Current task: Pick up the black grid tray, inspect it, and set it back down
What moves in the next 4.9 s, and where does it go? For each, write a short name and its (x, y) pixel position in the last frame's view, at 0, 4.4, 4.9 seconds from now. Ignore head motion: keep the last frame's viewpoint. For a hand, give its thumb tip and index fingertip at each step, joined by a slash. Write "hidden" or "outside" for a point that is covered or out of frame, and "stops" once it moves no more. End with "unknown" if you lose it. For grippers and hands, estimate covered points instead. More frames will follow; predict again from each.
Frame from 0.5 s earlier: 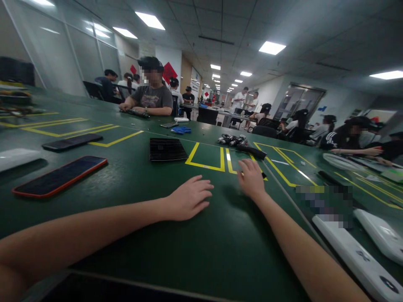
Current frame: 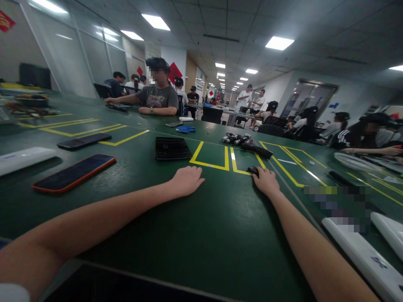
black grid tray: (173, 148) (225, 177) (224, 178)
left hand: (204, 182)/(200, 177) (207, 175)/(208, 174) (209, 172)/(205, 169)

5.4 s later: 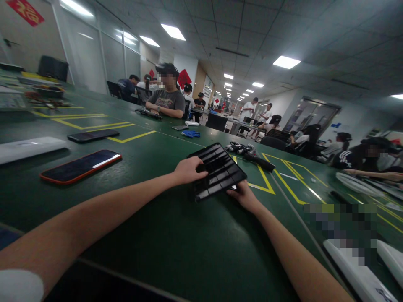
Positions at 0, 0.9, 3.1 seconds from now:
black grid tray: (216, 171) (164, 148) (170, 150)
left hand: (207, 173)/(202, 166) (183, 174)/(193, 177) (175, 153)/(166, 150)
right hand: (229, 189)/(227, 177) (226, 192)/(224, 183) (257, 187)/(260, 183)

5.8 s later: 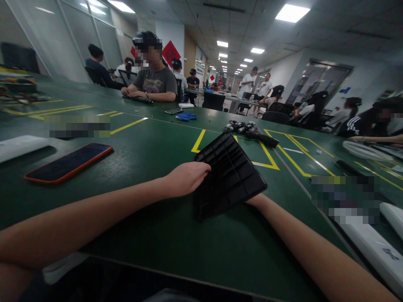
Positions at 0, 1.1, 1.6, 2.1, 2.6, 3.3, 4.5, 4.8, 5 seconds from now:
black grid tray: (228, 177) (227, 177) (226, 173) (157, 134) (154, 132) (154, 132) (154, 132) (158, 133) (161, 134)
left hand: (206, 176)/(210, 174) (200, 161)/(200, 161) (210, 176)/(206, 166) (165, 135)/(154, 135) (168, 160)/(182, 155) (208, 262)/(233, 224) (167, 161)/(163, 163) unknown

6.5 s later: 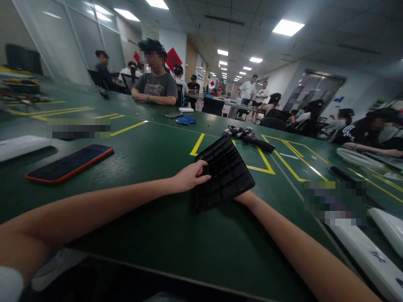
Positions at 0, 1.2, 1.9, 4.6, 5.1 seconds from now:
black grid tray: (222, 174) (218, 174) (219, 174) (216, 167) (154, 133)
left hand: (210, 178)/(209, 170) (202, 170)/(204, 171) (200, 174)/(206, 172) (206, 175)/(197, 158) (163, 135)/(143, 135)
right hand: (216, 179)/(210, 165) (216, 182)/(210, 169) (218, 181)/(212, 167) (216, 179)/(214, 160) (260, 168)/(267, 157)

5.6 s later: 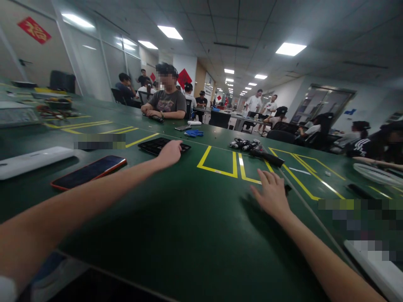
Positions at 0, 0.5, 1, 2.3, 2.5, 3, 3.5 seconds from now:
black grid tray: (162, 147) (169, 149) (169, 149) (169, 149) (169, 149) (172, 150) (174, 151)
small black plastic bracket: (286, 189) (286, 189) (286, 189) (272, 181) stops
left hand: (178, 149)/(182, 145) (190, 213)/(207, 208) (209, 283)/(205, 277) (195, 212)/(187, 214) (191, 190)/(188, 193) unknown
right hand: (253, 186)/(259, 171) (213, 259)/(204, 231) (214, 258)/(205, 233) (270, 183)/(273, 180) stops

